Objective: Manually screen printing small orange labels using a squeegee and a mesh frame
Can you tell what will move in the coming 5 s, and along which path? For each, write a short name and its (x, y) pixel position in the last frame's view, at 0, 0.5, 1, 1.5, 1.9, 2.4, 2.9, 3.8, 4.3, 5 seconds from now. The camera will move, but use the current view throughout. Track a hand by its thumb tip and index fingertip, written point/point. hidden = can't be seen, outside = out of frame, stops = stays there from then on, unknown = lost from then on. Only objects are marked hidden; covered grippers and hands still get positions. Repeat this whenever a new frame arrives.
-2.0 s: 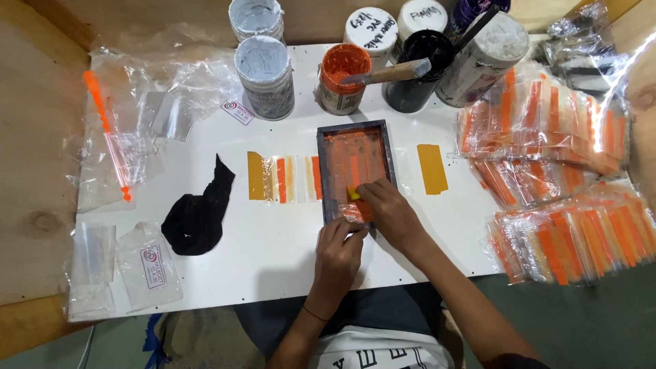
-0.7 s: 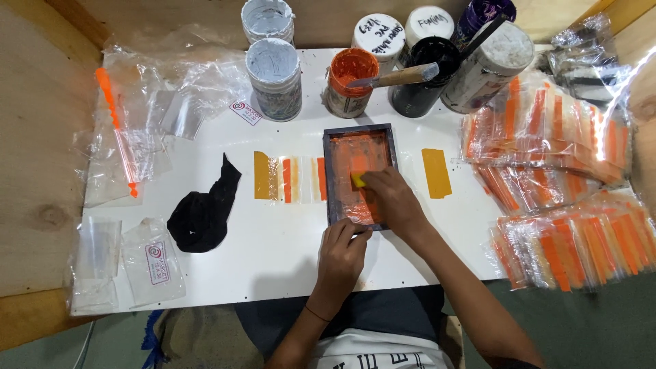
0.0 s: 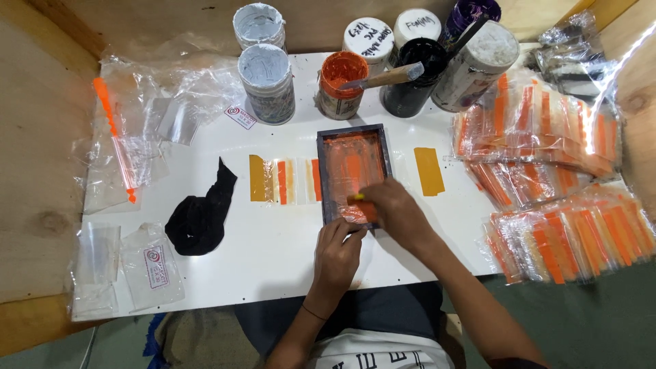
small yellow squeegee: (357, 198) (350, 175) (352, 187) (348, 189) (367, 192) (362, 185) (354, 168) (363, 197) (359, 171) (359, 160)
right hand: (366, 198)/(359, 197) (356, 187)/(350, 176) (356, 189)/(358, 196) (357, 204)/(350, 191) (382, 199)/(372, 187) (368, 200)/(361, 190) (362, 172)/(357, 171) (372, 204)/(365, 201) (368, 174)/(363, 171) (368, 159)/(360, 160)

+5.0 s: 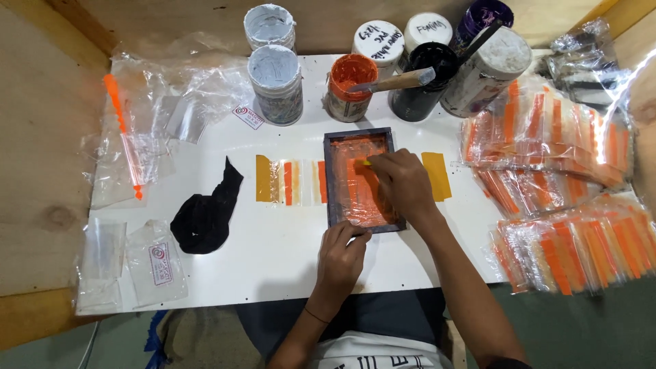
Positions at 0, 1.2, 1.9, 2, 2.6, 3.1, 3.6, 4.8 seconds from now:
small yellow squeegee: (366, 164) (367, 203) (370, 140) (370, 140) (376, 179) (372, 193) (341, 139) (367, 196)
right hand: (376, 163)/(367, 164) (374, 210)/(367, 207) (380, 136)/(375, 140) (379, 137)/(374, 139) (385, 184)/(379, 177) (381, 199)/(375, 193) (350, 139)/(346, 135) (376, 199)/(364, 190)

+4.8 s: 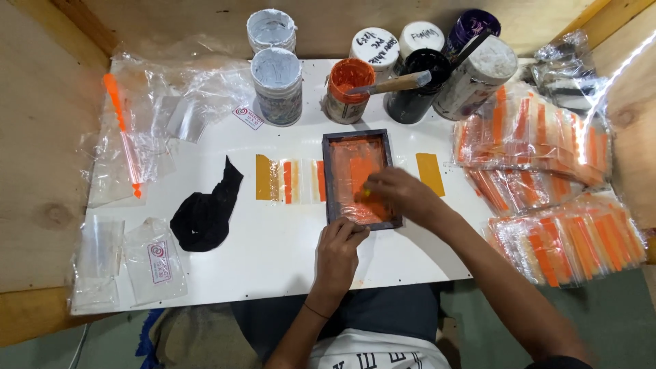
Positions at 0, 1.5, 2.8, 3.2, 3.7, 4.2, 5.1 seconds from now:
small yellow squeegee: (364, 194) (361, 203) (369, 185) (351, 150) (356, 195) (358, 156) (358, 140)
left hand: (355, 236)/(368, 233) (358, 234)/(370, 233) (361, 232)/(368, 232) (361, 233)/(368, 232) (362, 232)/(369, 232) (357, 236)/(368, 228) (283, 181)/(290, 177)
right hand: (372, 197)/(362, 188) (374, 201)/(361, 199) (371, 191)/(369, 190) (360, 151)/(354, 149) (370, 200)/(359, 194) (369, 155)/(359, 148) (384, 154)/(390, 140)

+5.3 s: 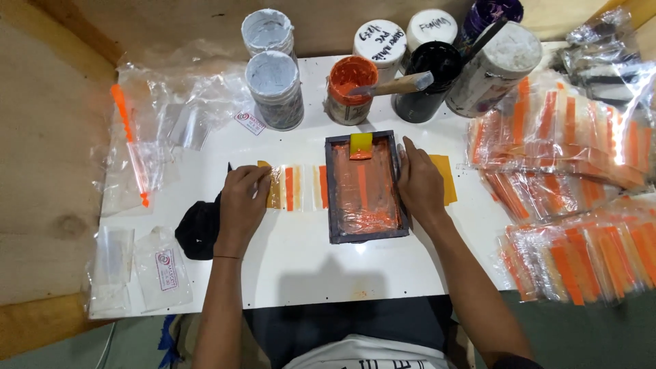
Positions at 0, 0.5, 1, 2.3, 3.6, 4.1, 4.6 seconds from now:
right hand: (405, 152)/(405, 138) (387, 161)/(398, 143) (390, 162)/(397, 147) stops

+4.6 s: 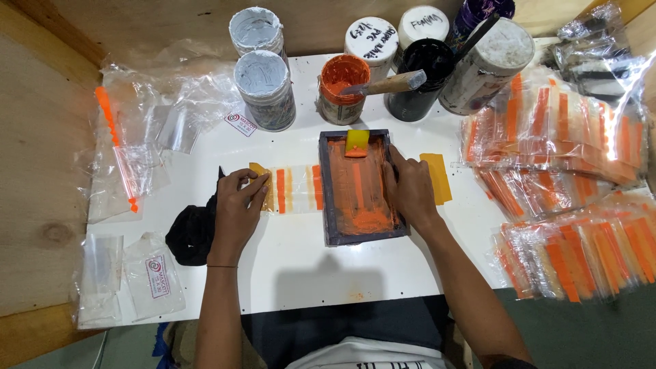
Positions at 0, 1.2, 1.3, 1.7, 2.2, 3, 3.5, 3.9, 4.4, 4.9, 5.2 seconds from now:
dark mesh screen-printing frame: (362, 187) (362, 186) (362, 187) (362, 187) (363, 186) (380, 176) (383, 182) (380, 183) stops
clear plastic strip with orange stripes: (299, 190) (300, 189) (300, 189) (300, 189) (300, 189) (294, 189) (286, 190) stops
left hand: (265, 188)/(267, 173) (265, 188)/(267, 175) (265, 188)/(267, 174) (265, 188)/(268, 175) (265, 188)/(267, 175) (258, 188)/(261, 172) (244, 188)/(245, 171) stops
right hand: (385, 163)/(390, 147) (386, 162)/(390, 146) (387, 162)/(390, 146) (387, 162)/(390, 147) (387, 163)/(390, 147) (404, 155)/(405, 134) (409, 158)/(412, 139) (404, 161)/(408, 142) stops

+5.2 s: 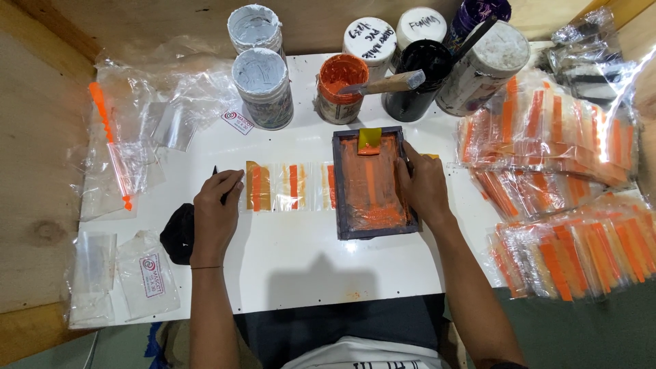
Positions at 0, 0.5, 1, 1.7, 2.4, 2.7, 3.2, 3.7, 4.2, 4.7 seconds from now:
small yellow squeegee: (369, 141) (369, 141) (369, 141) (367, 143) (367, 166) (371, 193) (375, 214) (363, 152) (369, 204) (372, 158)
left hand: (238, 183)/(240, 170) (239, 183)/(240, 170) (236, 178)/(239, 164) (369, 236)/(378, 230) (370, 236)/(376, 229) (377, 242)/(375, 228) (376, 238)/(375, 231) (371, 237)/(374, 229) (376, 238)/(375, 230) (370, 236)/(374, 232)
right hand: (398, 161)/(402, 143) (398, 160)/(402, 142) (393, 161)/(402, 141) (373, 139)/(369, 126) (374, 176)/(370, 165) (381, 213)/(373, 190) (388, 223)/(378, 212) (372, 159)/(364, 142) (387, 217)/(372, 200) (373, 166)/(369, 150)

